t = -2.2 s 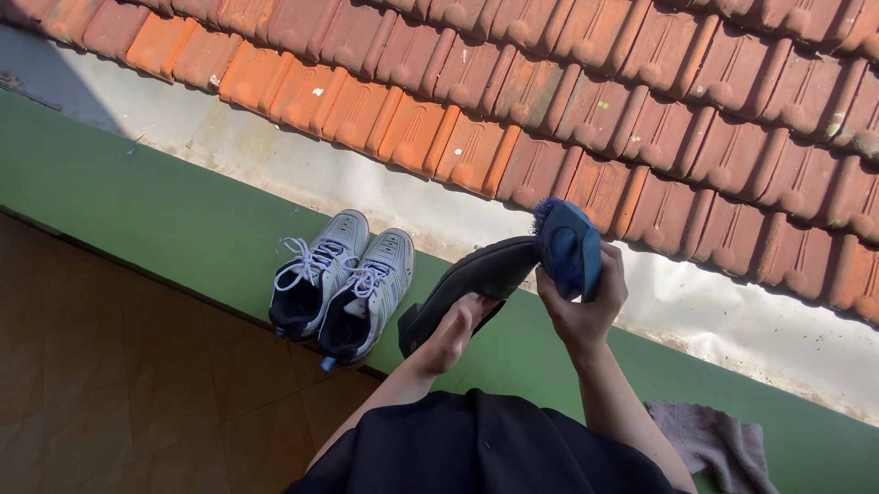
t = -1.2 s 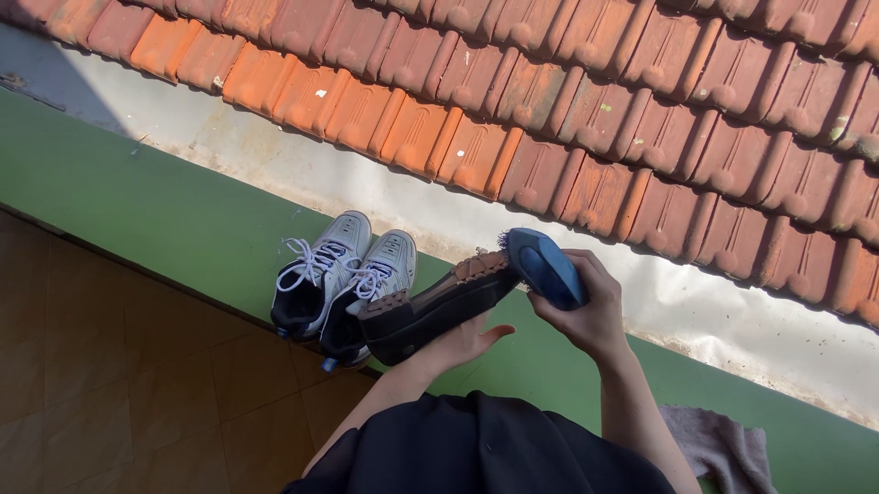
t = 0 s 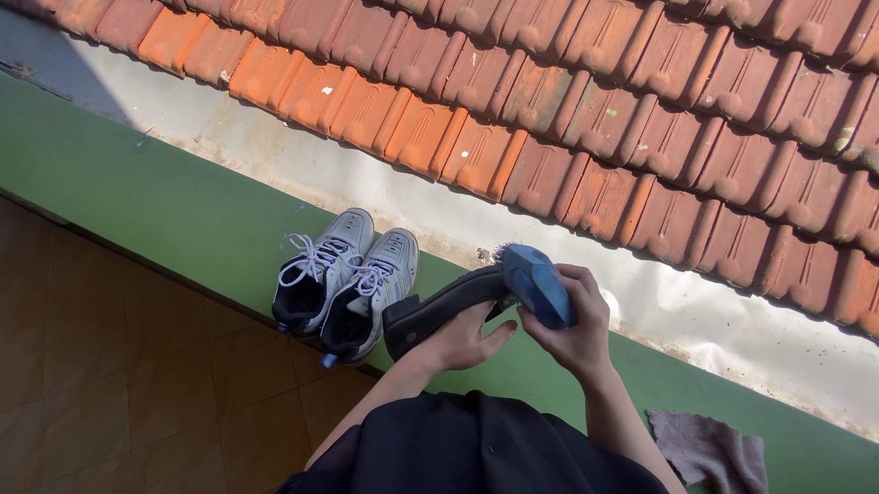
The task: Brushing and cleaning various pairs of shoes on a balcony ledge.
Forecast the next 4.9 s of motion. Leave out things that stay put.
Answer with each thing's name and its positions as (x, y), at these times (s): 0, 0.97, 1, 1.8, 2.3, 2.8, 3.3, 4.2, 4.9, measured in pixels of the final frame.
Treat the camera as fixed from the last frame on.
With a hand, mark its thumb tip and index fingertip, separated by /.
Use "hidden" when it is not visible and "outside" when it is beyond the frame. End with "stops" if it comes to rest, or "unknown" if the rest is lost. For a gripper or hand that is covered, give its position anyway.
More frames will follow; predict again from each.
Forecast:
black leather loafer: (453, 302) (477, 285) (475, 286) (476, 282) (483, 283) (477, 276) (464, 264) (466, 259) (445, 258)
blue scrub brush: (536, 284) (562, 265) (544, 279) (509, 314) (554, 266) (523, 296) (513, 308) (520, 296) (503, 305)
left hand: (514, 327)/(514, 282) (476, 292)/(502, 289) (477, 293)/(500, 292) (462, 278)/(486, 282) (458, 275)/(488, 281) (457, 276)/(482, 264) (467, 277)/(475, 257) (496, 286)/(482, 249) (463, 275)/(469, 272)
right hand: (525, 307)/(544, 273) (528, 293)/(559, 268) (524, 296)/(555, 271) (504, 321)/(531, 298) (523, 298)/(554, 274) (506, 313)/(539, 289) (495, 328)/(528, 296) (511, 317)/(523, 276) (497, 337)/(509, 297)

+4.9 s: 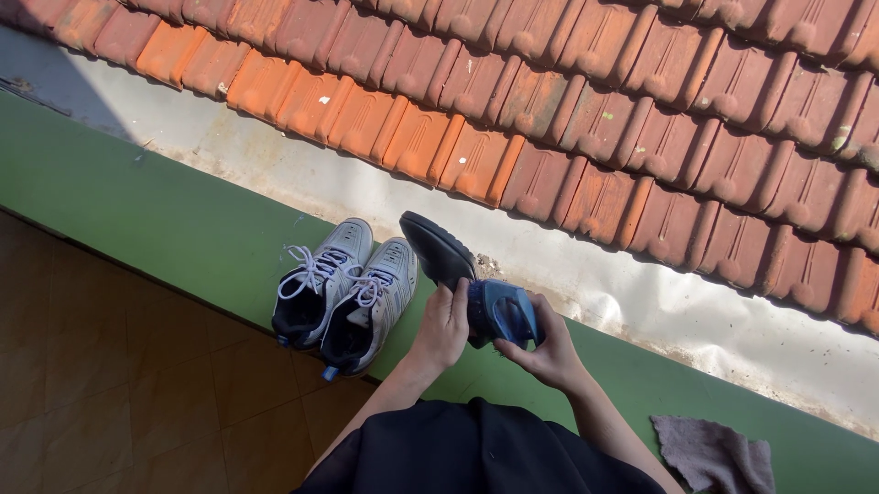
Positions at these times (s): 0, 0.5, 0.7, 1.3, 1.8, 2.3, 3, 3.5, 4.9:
black leather loafer: (446, 265) (444, 267) (446, 260) (421, 275) (443, 282) (438, 276) (428, 291) (432, 297) (494, 298)
blue scrub brush: (504, 313) (519, 307) (512, 292) (520, 289) (515, 295) (549, 283) (539, 286) (552, 287) (559, 319)
left hand: (465, 281)/(471, 279) (460, 280)/(487, 300) (473, 278)/(481, 273) (446, 280)/(447, 266) (453, 288)/(480, 273) (439, 278)/(461, 263) (456, 285)/(463, 265) (469, 293)/(484, 270) (486, 294)/(512, 272)
right hand: (498, 345)/(510, 305) (509, 332)/(523, 294) (504, 323)/(522, 283) (508, 314)/(526, 281) (510, 319)/(527, 286) (532, 308)/(554, 277) (520, 308)/(545, 282) (530, 309)/(562, 282) (536, 338)/(565, 308)

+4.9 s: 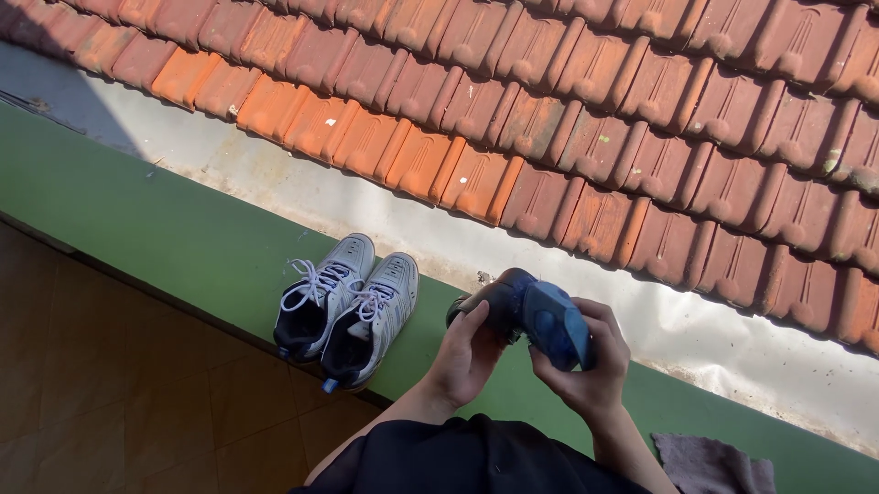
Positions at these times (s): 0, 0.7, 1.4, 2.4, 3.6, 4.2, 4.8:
black leather loafer: (492, 305) (491, 313) (468, 298) (456, 302) (451, 311) (461, 313) (461, 318)
blue scrub brush: (555, 324) (542, 313) (517, 314) (505, 336) (519, 336) (516, 332) (534, 324)
left hand: (484, 300)/(509, 280) (482, 303)/(506, 287) (447, 292)/(474, 280) (442, 304)/(446, 284) (438, 312)/(465, 314) (459, 312)/(496, 325) (448, 305)/(498, 315)
right hand: (533, 343)/(560, 313) (523, 342)/(545, 305) (501, 340)/(524, 310) (494, 359)/(511, 327) (509, 359)/(520, 324) (513, 364)/(521, 327) (529, 350)/(537, 315)

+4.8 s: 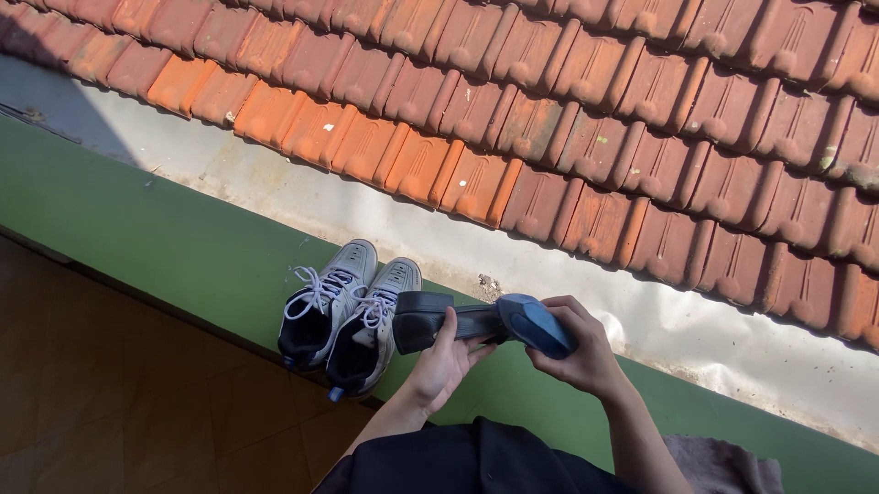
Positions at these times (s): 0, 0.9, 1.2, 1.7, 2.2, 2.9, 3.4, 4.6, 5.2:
black leather loafer: (460, 321) (441, 328) (440, 339) (447, 336) (484, 313) (517, 327) (473, 341) (392, 379) (421, 361)
blue scrub brush: (533, 325) (514, 334) (516, 329) (518, 330) (593, 338) (592, 378) (548, 356) (456, 353) (497, 355)
left hand: (447, 308)/(497, 317) (448, 312)/(491, 311) (458, 316)/(511, 321) (450, 314)/(514, 323) (447, 300)/(509, 314) (500, 337)/(535, 334) (508, 388)/(512, 345) (450, 412)/(435, 339) (480, 425)/(470, 347)
right hand: (529, 351)/(536, 316) (516, 358)/(524, 321) (512, 355)/(519, 320) (516, 354)/(527, 320) (566, 358)/(599, 336) (554, 388)/(603, 382) (516, 366)/(564, 354) (443, 376)/(467, 342) (475, 371)/(515, 349)

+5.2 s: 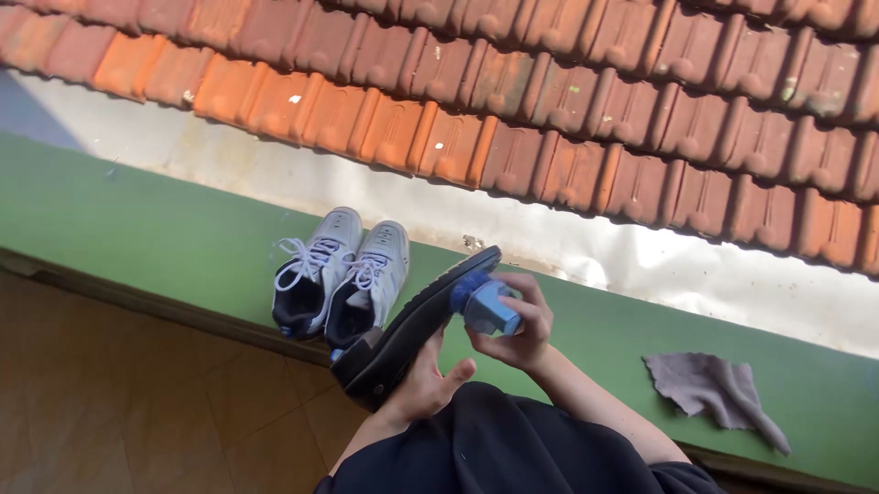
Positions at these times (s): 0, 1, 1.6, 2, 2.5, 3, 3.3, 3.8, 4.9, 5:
black leather loafer: (412, 322) (466, 296) (456, 283) (437, 278) (416, 309) (418, 333) (419, 325) (415, 300) (422, 275) (429, 273)
blue scrub brush: (485, 305) (561, 292) (563, 259) (510, 271) (479, 276) (479, 272) (493, 239) (468, 311) (487, 297) (496, 275)
left hand: (477, 372)/(459, 303) (503, 342)/(504, 290) (491, 328)/(492, 263) (455, 331)/(466, 260) (456, 347)/(431, 277) (467, 363)/(441, 290) (486, 357)/(439, 287) (437, 353)/(427, 288) (417, 303)/(416, 269) (424, 301)/(423, 268)
right hand: (466, 323)/(502, 295) (539, 301)/(588, 283) (534, 273)/(577, 249) (498, 281)/(536, 254) (465, 304)/(481, 278) (470, 281)/(493, 242) (476, 268)/(499, 226) (467, 326)/(480, 301) (476, 335)/(493, 292) (479, 316)/(500, 270)

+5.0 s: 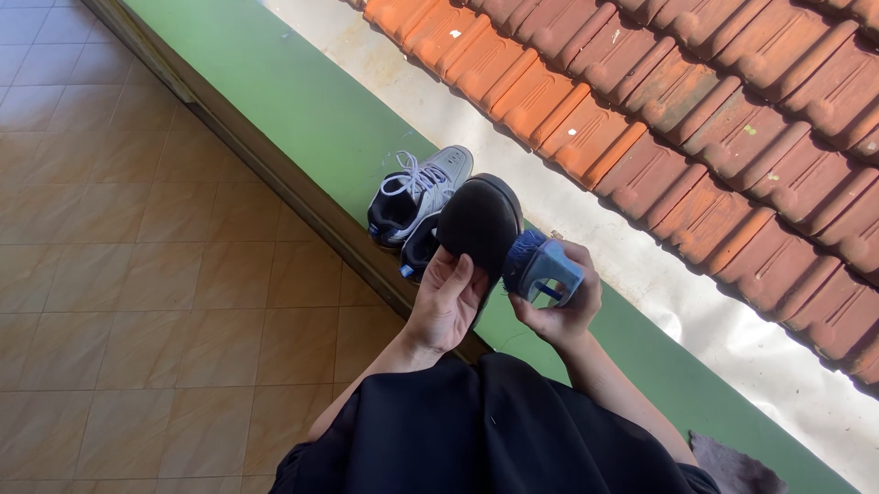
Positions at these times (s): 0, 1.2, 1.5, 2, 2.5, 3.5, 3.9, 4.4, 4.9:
black leather loafer: (479, 233) (435, 234) (441, 231) (428, 231) (439, 244) (434, 233) (478, 240) (555, 341) outside
blue scrub brush: (543, 270) (544, 274) (555, 268) (543, 245) (516, 270) (545, 287) (544, 312) (661, 366) outside
left hand: (461, 256)/(476, 227) (450, 264)/(432, 213) (468, 280)/(460, 236) (448, 246)/(471, 223) (467, 247)/(485, 229) (464, 255)/(474, 220) (450, 255)/(498, 239) (482, 348)/(558, 353) outside
right hand: (505, 301)/(548, 267) (540, 297)/(532, 237) (550, 289)/(548, 218) (528, 262)/(557, 234) (506, 287)/(533, 261) (526, 310)/(563, 274) (513, 346)/(552, 309) (633, 362)/(693, 348) outside

